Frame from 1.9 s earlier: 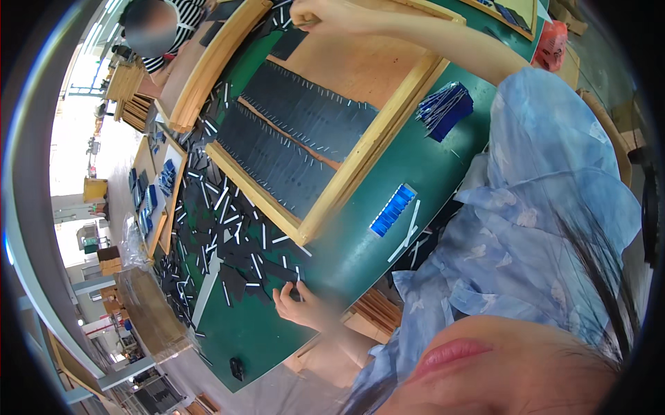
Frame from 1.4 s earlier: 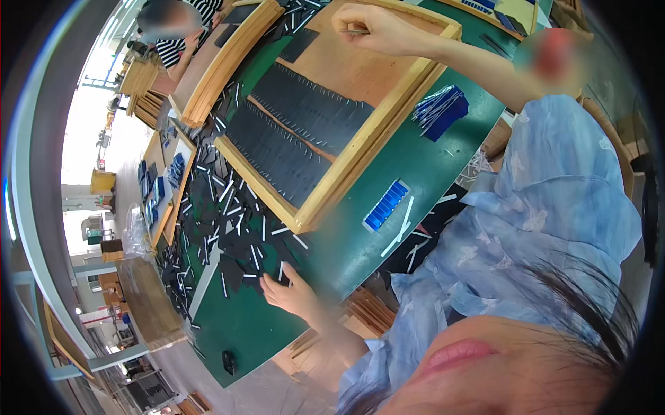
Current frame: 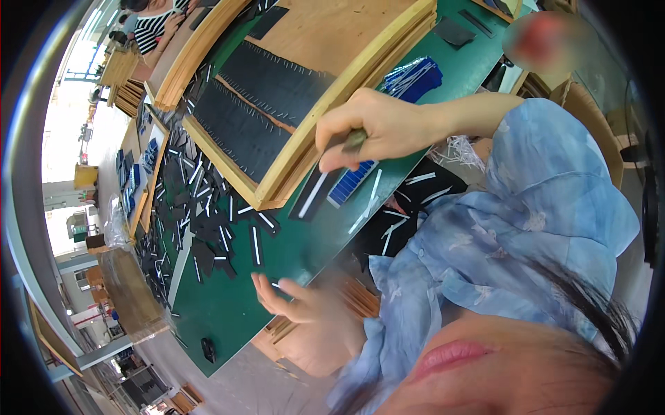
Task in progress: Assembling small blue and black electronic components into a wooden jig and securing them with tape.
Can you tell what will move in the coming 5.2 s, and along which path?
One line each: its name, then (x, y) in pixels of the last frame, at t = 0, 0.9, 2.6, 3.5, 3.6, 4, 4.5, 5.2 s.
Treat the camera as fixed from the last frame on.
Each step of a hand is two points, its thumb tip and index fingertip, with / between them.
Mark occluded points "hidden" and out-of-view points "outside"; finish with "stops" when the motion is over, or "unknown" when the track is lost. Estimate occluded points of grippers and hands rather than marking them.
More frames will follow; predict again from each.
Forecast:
small metal blade tool: (353, 140) (328, 110) (392, 175) (394, 170) (392, 171) (388, 167) (385, 168) (382, 170)
black card with tape strip: (312, 194) (322, 208) (333, 201) (336, 199) (336, 199) (340, 200) (342, 205) (340, 209)
black card with tape strip: (279, 286) (259, 261) stops
blue segmented cell strip: (351, 182) hidden (347, 206) (349, 199) (348, 200) (348, 203) (344, 207) (342, 210)
left hand: (283, 281)/(263, 275) (310, 212)/(307, 197) (286, 235)/(313, 208) (287, 239)/(323, 205) (289, 239)/(324, 206) (314, 224)/(323, 209) (311, 224)/(321, 209) (308, 230)/(319, 213)
right hand: (325, 169)/(328, 164) (321, 197)/(305, 182) (374, 179)/(362, 179) (379, 182)/(364, 172) (378, 184)/(363, 173) (374, 191)/(358, 178) (372, 201)/(352, 185) (369, 204)/(349, 188)

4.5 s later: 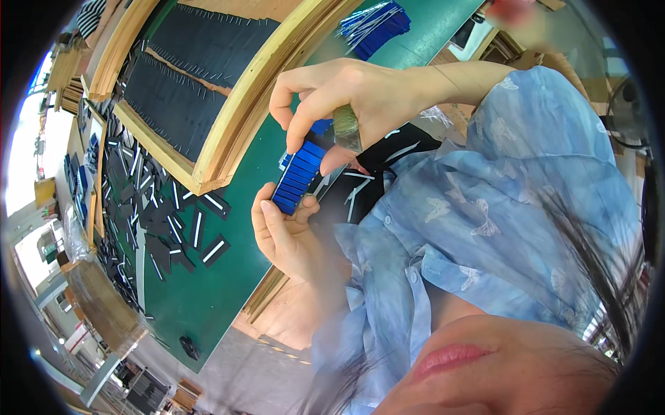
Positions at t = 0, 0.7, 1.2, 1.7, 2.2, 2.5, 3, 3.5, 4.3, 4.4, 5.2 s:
small metal blade tool: (346, 127) (343, 129) (334, 100) (325, 70) hidden hidden hidden hidden (265, 73) (256, 76) (345, 107)
black card with tape strip: (295, 178) (293, 184) (290, 178) (275, 155) outside outside outside hidden hidden hidden hidden
black card with tape strip: (213, 251) (213, 251) (213, 251) (213, 251) (213, 251) (213, 251) (213, 251) (220, 255) (271, 203) (272, 195) (250, 204)
blue segmented cell strip: (298, 178) (296, 184) (293, 178) (277, 153) hidden hidden hidden hidden hidden hidden hidden
left hand: (261, 204)/(270, 183) (259, 212)/(269, 189) (261, 211)/(266, 191) (239, 180)/(248, 159) (230, 168)/(240, 126) (237, 181)/(233, 157) (238, 191)/(230, 172) (223, 263)/(208, 255) (250, 209)/(249, 191) (251, 206)/(251, 186) (229, 245)/(228, 223)
right hand: (332, 168)/(305, 151) (329, 173)/(301, 155) (296, 140)/(292, 106) (294, 129)/(271, 118) outside outside outside unknown

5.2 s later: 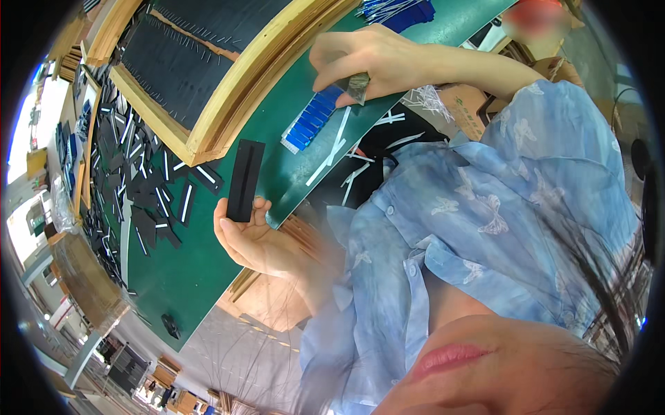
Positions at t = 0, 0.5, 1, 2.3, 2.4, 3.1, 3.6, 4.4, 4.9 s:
small metal blade tool: (357, 87) (372, 108) (374, 109) hidden hidden hidden (368, 59) (355, 89) (376, 114)
black card with tape strip: (245, 181) (291, 152) (293, 153) (295, 159) (294, 159) (270, 161) (321, 130) (256, 172) (295, 142)
blue segmented cell strip: (313, 119) (305, 152) (309, 152) (297, 159) (297, 160) (414, 16) hidden hidden hidden
blue segmented cell strip: hidden hidden hidden hidden hidden (325, 112) (325, 112) (316, 117) (312, 156)
left hand: (220, 223)/(220, 199) (225, 208)/(270, 157) (226, 213)/(273, 159) (257, 184)/(266, 163) (257, 184)/(266, 163) (237, 198)/(245, 174) (274, 165)/(282, 144) (231, 211)/(236, 188) (236, 193)/(268, 155)
right hand: (345, 101)/(328, 88) (347, 122)/(325, 115) (347, 123)/(328, 113) unknown

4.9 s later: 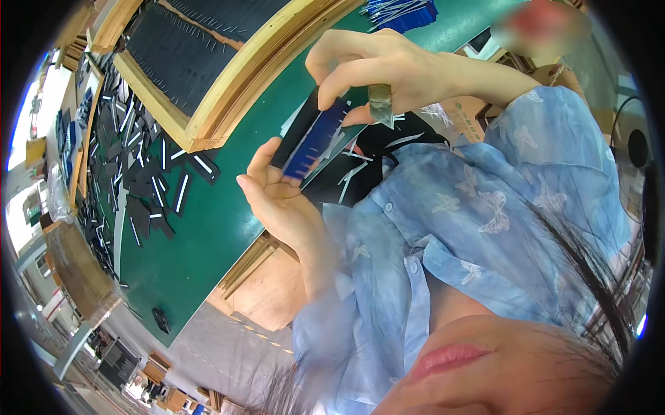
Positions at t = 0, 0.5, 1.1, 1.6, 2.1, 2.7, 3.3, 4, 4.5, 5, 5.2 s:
small metal blade tool: (381, 105) (384, 95) (378, 100) (374, 92) (374, 92) (366, 65) (360, 55) (352, 38) outside outside hidden
black card with tape strip: (297, 131) (299, 132) (302, 134) (311, 139) (312, 139) (310, 146) (316, 138) (286, 88) outside outside outside
blue segmented cell strip: (315, 141) (321, 134) (319, 137) (319, 138) (317, 139) (316, 145) (321, 139) (293, 80) hidden hidden hidden
right hand: (356, 115)/(337, 105) (360, 113)/(341, 96) (355, 120)/(340, 103) (353, 123)/(332, 106) (353, 132)/(330, 111) (346, 104)/(330, 98) (321, 116)/(321, 79) (329, 97)/(287, 57) outside outside unknown

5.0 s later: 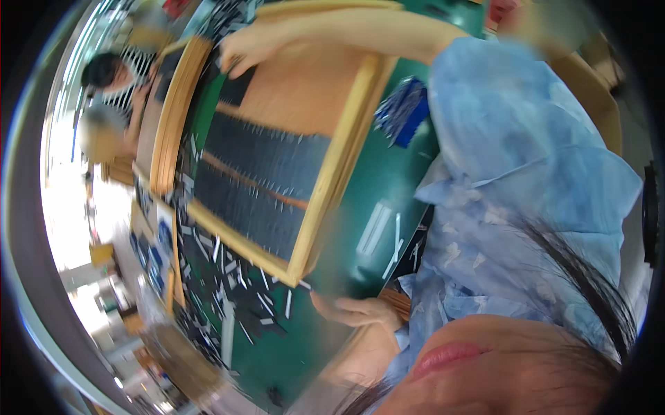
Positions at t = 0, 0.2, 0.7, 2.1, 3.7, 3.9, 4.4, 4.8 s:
small metal blade tool: (287, 44) (277, 26) outside hidden hidden (347, 219) (355, 223) (375, 213)
left hand: (334, 301)/(317, 289) (333, 303)/(317, 288) (344, 289)/(324, 274) (340, 255)/(320, 249) (373, 249)/(328, 250) (371, 248)/(325, 250) (373, 251)/(321, 253) (372, 255)/(324, 259)
right hand: (230, 78)/(227, 75) (264, 39)/(257, 37) outside outside (380, 231)/(371, 225) (371, 237)/(362, 229) (372, 225)/(356, 215) (387, 214)/(359, 207)

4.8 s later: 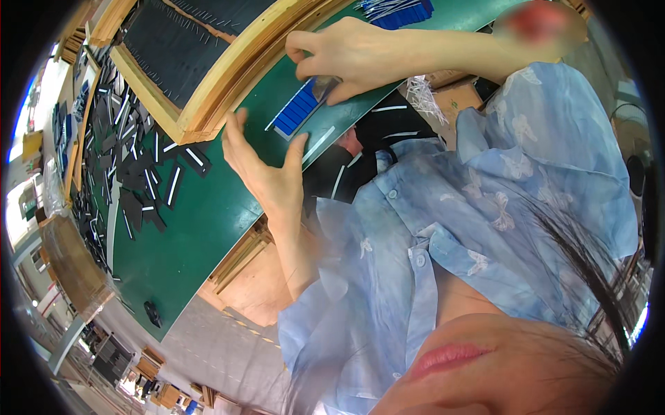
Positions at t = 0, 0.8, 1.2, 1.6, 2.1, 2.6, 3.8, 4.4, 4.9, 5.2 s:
small metal blade tool: (324, 87) (300, 130) (378, 65) (360, 83) (402, 42) (384, 31) (356, 80) (280, 116) hidden hidden
black card with tape strip: (173, 186) (173, 186) (173, 186) (173, 186) (173, 186) (175, 188) (170, 198) (295, 132) (280, 135) (288, 143)
small stack of blue cell strips: (298, 108) (286, 126) (312, 101) (333, 82) (298, 108) stops
left hand: (298, 137)/(237, 114) (278, 138)/(271, 125) (322, 123)/(287, 100) (336, 87)/(319, 65) (188, 181)/(173, 175) (174, 196)/(159, 187) (180, 194)/(166, 186) (258, 155)/(258, 140) (257, 148)/(253, 132) (256, 159)/(256, 144)
right hand: (337, 95)/(309, 71) (306, 122)/(289, 109) (356, 84)/(331, 50) (357, 97)/(328, 69) (374, 61)/(342, 50) (353, 58)/(344, 46) (340, 99)/(319, 75) (301, 134)/(273, 101) (324, 144)/(328, 128) (339, 140)/(331, 131)

